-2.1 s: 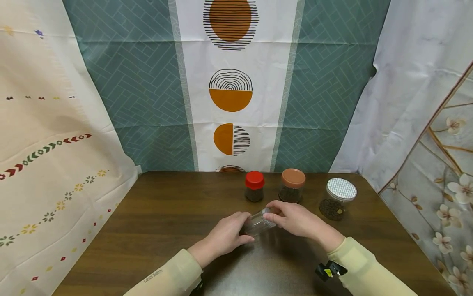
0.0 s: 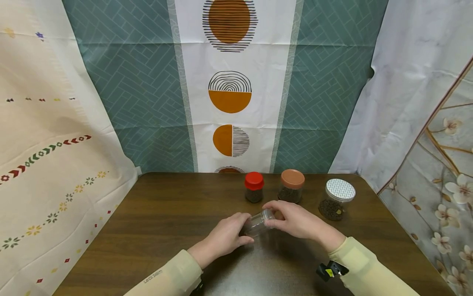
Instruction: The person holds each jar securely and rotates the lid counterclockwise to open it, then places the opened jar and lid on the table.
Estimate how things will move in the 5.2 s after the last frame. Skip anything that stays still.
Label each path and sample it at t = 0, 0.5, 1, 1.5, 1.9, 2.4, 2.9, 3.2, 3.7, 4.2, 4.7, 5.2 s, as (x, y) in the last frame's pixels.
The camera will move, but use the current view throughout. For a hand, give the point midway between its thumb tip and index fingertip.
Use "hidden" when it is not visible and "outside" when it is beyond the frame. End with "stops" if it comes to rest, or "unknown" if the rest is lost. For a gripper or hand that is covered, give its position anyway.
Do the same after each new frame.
small clear jar: (255, 224) (255, 224) (251, 221) (240, 213) (230, 207) (217, 202) (206, 194) (203, 191) (198, 189) stops
small translucent lid: (268, 217) (269, 217) (271, 214) (270, 208) (264, 205) (254, 204) (242, 201) (236, 198) (225, 198) (222, 197) stops
left hand: (250, 233) (250, 233) (248, 231) (236, 222) (228, 215) (216, 209) (206, 200) (202, 197) (198, 195) stops
right hand: (261, 217) (262, 219) (266, 215) (263, 208) (259, 206) (248, 205) (236, 203) (230, 199) (221, 200) (217, 199) stops

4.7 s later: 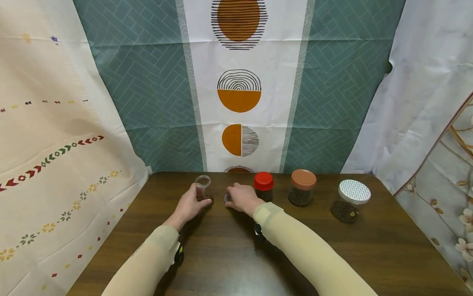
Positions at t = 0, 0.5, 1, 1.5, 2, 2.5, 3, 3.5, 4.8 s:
left hand: (204, 196) (204, 195) (203, 190) (198, 186) (205, 187) (219, 193) (232, 196) (237, 196) (238, 196)
right hand: (225, 201) (224, 200) (224, 199) (226, 201) (234, 205) (252, 196) (258, 192) (258, 185) (253, 180)

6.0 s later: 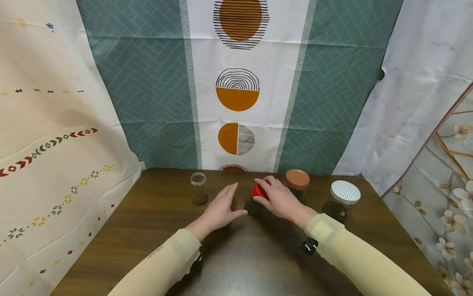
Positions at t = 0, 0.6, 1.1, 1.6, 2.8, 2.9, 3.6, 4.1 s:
red-lidded jar with dark contents: (253, 205) (251, 210) (248, 215) (249, 215) (251, 221) stops
red lid: (259, 192) (263, 202) (263, 208) (262, 209) (263, 215) stops
left hand: (240, 198) (245, 206) (248, 213) (250, 216) (253, 224) stops
right hand: (253, 190) (258, 202) (256, 209) (255, 208) (257, 213) stops

